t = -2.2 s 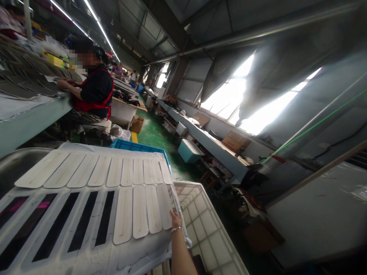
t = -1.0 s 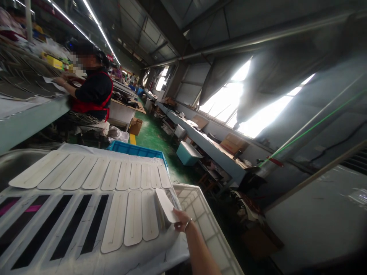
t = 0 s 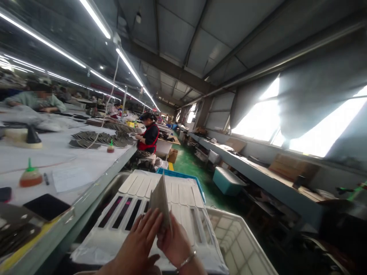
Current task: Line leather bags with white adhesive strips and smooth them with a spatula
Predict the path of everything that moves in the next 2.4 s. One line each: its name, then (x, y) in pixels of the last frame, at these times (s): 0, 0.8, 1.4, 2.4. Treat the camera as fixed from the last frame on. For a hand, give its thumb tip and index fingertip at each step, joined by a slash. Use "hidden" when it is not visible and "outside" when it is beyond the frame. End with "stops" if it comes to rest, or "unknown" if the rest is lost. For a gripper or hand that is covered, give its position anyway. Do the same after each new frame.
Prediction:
white strip insert with brown divider: (161, 202) (134, 238) (126, 251) outside
right hand: (171, 209)/(165, 221) (141, 271)/(152, 217) outside/(144, 231) outside/(111, 271)

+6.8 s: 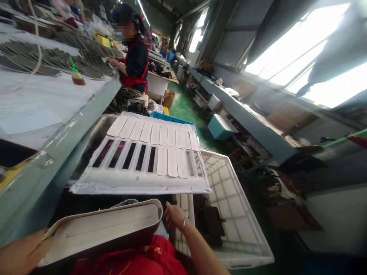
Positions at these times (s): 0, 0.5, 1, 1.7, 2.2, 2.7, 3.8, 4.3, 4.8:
white strip insert with brown divider: hidden (99, 228) (112, 225) (112, 226) (115, 223) (112, 226) (105, 233) (91, 233) (90, 233)
brown leather bag: hidden (100, 247) (108, 244) (107, 245) (111, 242) (108, 245) (106, 249) (94, 215) (94, 215)
right hand: (166, 199)/(164, 216) (158, 234)/(157, 232) (156, 214)/(157, 224) (157, 213)/(156, 224) (160, 218)/(157, 222) (159, 216)/(157, 225) (160, 205)/(158, 225) (157, 215)/(158, 227) (158, 209)/(156, 222)

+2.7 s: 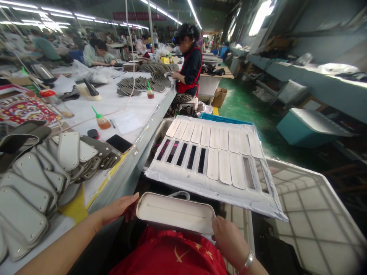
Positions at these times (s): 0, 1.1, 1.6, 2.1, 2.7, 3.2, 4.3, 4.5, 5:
white strip insert with brown divider: (175, 213) (171, 217) (161, 212) (161, 212) (158, 209) (173, 213) (182, 227) (183, 224) (175, 220)
brown leather bag: (173, 228) (172, 230) (163, 199) (163, 199) (163, 198) (173, 227) (180, 239) (179, 237) (187, 206)
right hand: (217, 224)/(214, 232) (218, 212)/(216, 233) (214, 221)/(216, 235) (215, 215)/(212, 228) (207, 218)/(213, 224) (206, 217)/(212, 223) (208, 219)/(207, 221) (205, 214)/(208, 218) (198, 209)/(191, 203)

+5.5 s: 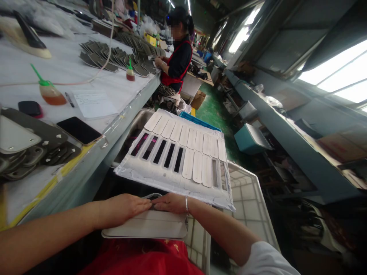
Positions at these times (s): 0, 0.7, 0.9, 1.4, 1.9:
brown leather bag: (150, 208) (140, 204) (152, 209) (150, 211) (146, 210)
left hand: (136, 212)/(155, 208) (112, 214)/(131, 206) (127, 220)/(140, 212) (161, 238)/(164, 235) (163, 234)/(164, 233)
right hand: (156, 208)/(147, 204) (145, 205)/(139, 203) (170, 213)/(164, 203) (182, 243)/(180, 243) (184, 238)/(186, 232)

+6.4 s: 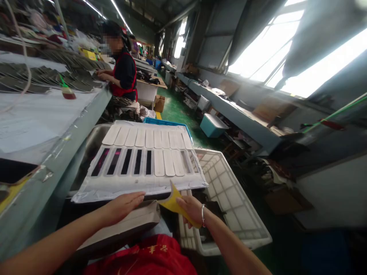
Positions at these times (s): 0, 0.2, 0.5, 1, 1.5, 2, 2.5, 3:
white strip insert with brown divider: (118, 228) (118, 224) (120, 213) (124, 215) (126, 217) (126, 217) (126, 216) (117, 222)
brown leather bag: (122, 240) (125, 234) (118, 204) (119, 207) (120, 210) (119, 210) (118, 208) (122, 232)
yellow plastic spatula: (177, 203) (168, 209) (162, 202) (159, 199) (158, 201) (158, 203) (159, 208) (152, 207)
left hand: (145, 199)/(147, 196) (157, 190)/(161, 199) (156, 183)/(163, 199) (152, 184)/(153, 203) (149, 194)/(151, 207) (150, 197)/(156, 205) (151, 198)/(158, 203) (148, 199)/(150, 202)
right hand: (177, 197)/(176, 207) (171, 206)/(176, 212) (162, 190)/(165, 196) (152, 189)/(159, 193) (150, 191)/(157, 196) (149, 193)/(155, 197) (149, 196)/(156, 200) (141, 197)/(144, 200)

